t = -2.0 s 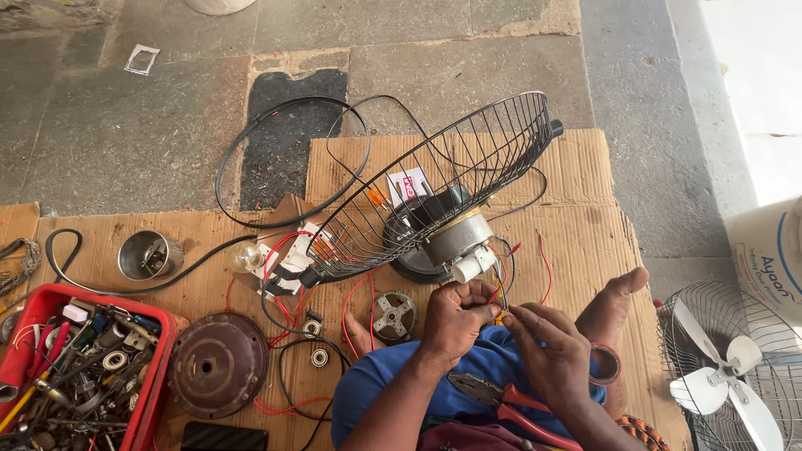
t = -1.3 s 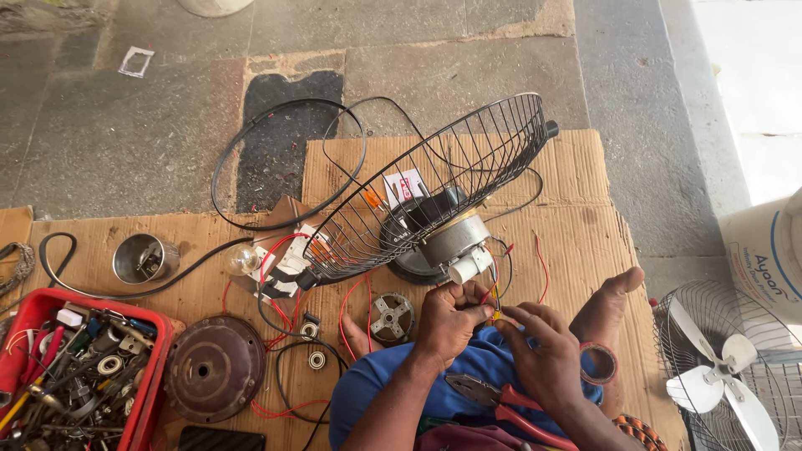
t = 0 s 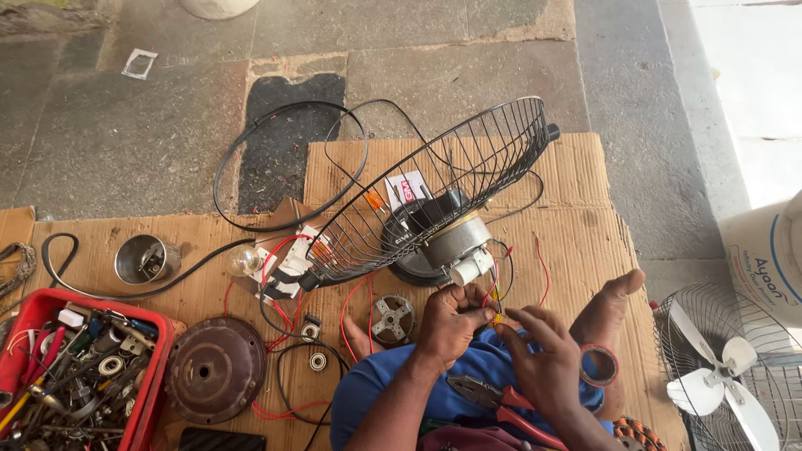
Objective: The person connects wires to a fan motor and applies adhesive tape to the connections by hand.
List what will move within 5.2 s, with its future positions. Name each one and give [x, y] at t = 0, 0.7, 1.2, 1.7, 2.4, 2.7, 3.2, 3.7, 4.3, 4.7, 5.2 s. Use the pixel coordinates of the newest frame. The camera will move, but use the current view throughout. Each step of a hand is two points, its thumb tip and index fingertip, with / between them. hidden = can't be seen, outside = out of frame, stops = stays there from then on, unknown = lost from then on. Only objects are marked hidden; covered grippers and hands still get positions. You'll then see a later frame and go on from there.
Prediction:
bunch of thin motor lead wires: [493, 294] [491, 294] [491, 293] [491, 295] [486, 289] [489, 290] [501, 280] [520, 284] [523, 280] [515, 293] [487, 293]
left hand: [492, 313]/[490, 305] [491, 313]/[488, 305] [491, 312]/[489, 305] [491, 314]/[489, 307] [487, 311]/[482, 301] [488, 312]/[483, 300] [490, 315]/[476, 304] [532, 289]/[528, 276] [525, 290]/[522, 273] [515, 295]/[514, 287] [500, 309]/[494, 303]
right hand: [506, 330]/[514, 310] [505, 327]/[510, 315] [505, 332]/[517, 312] [503, 322]/[502, 323] [502, 319]/[501, 317] [503, 323]/[512, 312] [526, 296]/[522, 304] [535, 287]/[534, 289] [537, 275]/[534, 279] [530, 292]/[523, 293] [511, 304]/[503, 310]

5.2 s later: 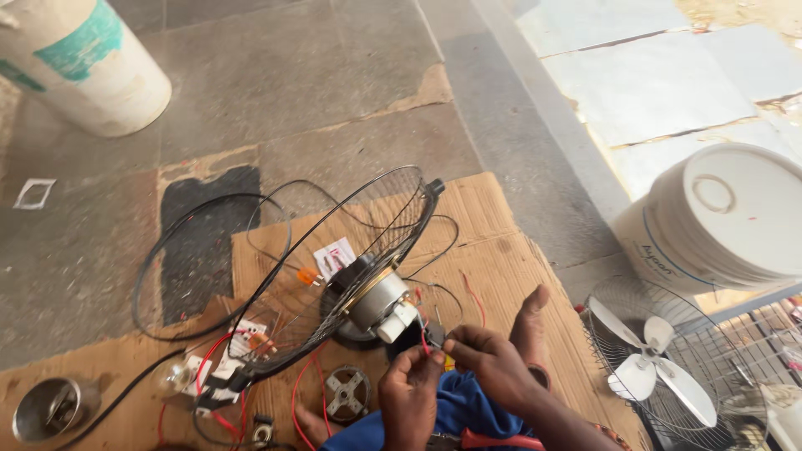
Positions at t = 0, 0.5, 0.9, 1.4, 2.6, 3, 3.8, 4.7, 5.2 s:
red tape roll: [538, 376] [538, 376] [538, 376] [538, 376] [538, 376] [539, 380] [478, 372] [451, 344] [448, 332]
left hand: [440, 351]/[435, 347] [424, 361]/[424, 361] [425, 361]/[423, 356] [429, 366]/[429, 355] [429, 361]/[426, 358] [417, 360]/[416, 354] [439, 371]/[443, 357] [439, 374]/[438, 369] [428, 370]/[422, 370]
right hand: [449, 344]/[444, 352] [442, 350]/[440, 360] [441, 349]/[440, 362] [458, 346]/[445, 362] [469, 351]/[461, 348] [545, 418]/[545, 397] [487, 373]/[489, 364] [452, 363]/[447, 363] [455, 348]/[445, 343]

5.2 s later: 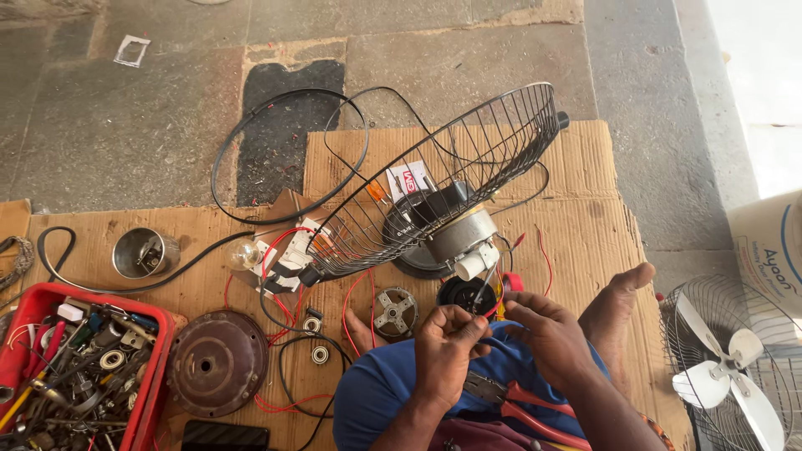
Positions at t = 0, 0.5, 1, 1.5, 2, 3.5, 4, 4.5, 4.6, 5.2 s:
red tape roll: [511, 287] [615, 197] [518, 275] [461, 296] [471, 296] [485, 283] [481, 300] [463, 316] [462, 318] [457, 324]
table fan with motor and black wire guard: [449, 209] [449, 209] [445, 208] [420, 204] stops
bunch of thin motor lead wires: [484, 294] [496, 285] [496, 285] [453, 291] [461, 284] [453, 279] [447, 279] stops
left hand: [483, 319]/[476, 317] [432, 331]/[398, 304] [442, 256]/[315, 216] [377, 234]/[282, 186] [460, 315]/[463, 311] [446, 303]/[442, 301] [453, 311]/[447, 290] [454, 315]/[449, 295] [453, 315]/[451, 297] [446, 305]/[447, 304]
right hand: [514, 304]/[502, 296] [583, 228]/[583, 212] [525, 306]/[512, 283] [463, 317]/[455, 310] [482, 308]/[467, 305] [481, 296]/[473, 294] [493, 309]/[488, 292] [482, 328]/[470, 315] [482, 330]/[471, 316] [479, 336]/[465, 319]

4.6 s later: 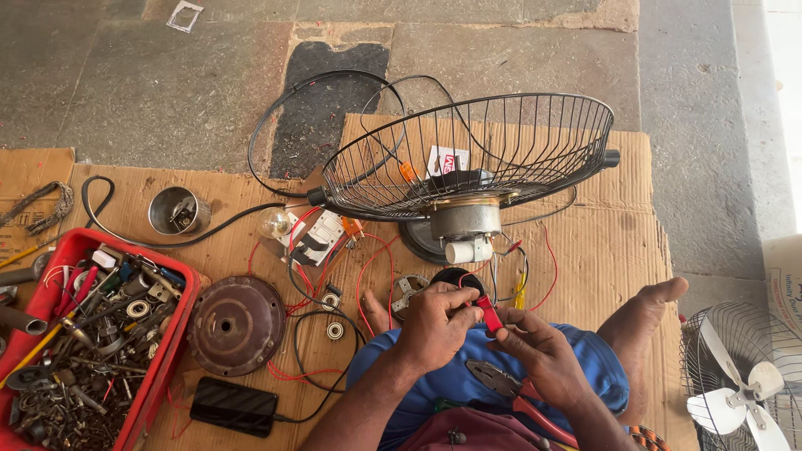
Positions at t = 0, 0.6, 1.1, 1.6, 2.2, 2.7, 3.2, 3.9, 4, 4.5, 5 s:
red tape roll: [489, 316] [484, 321] [490, 310] [479, 285] [486, 295] [485, 318] [486, 295] [481, 309] [486, 314] [483, 317] [477, 288]
left hand: [478, 312]/[477, 295] [472, 301]/[472, 300] [467, 311]/[469, 308] [483, 306]/[480, 305] [482, 292]/[480, 313] [472, 303]/[469, 299] [476, 317]/[480, 308] [480, 290]/[471, 311] [479, 298]/[466, 301] [468, 307]/[472, 300] [477, 310]/[471, 311]
right hand: [504, 332]/[492, 316] [500, 337]/[487, 319] [517, 307]/[505, 289] [501, 263]/[494, 266] [494, 325]/[488, 304] [488, 331]/[480, 317] [506, 296]/[480, 287] [488, 327]/[485, 313] [491, 324]/[489, 316] [497, 327]/[490, 315] [495, 271]/[485, 272]

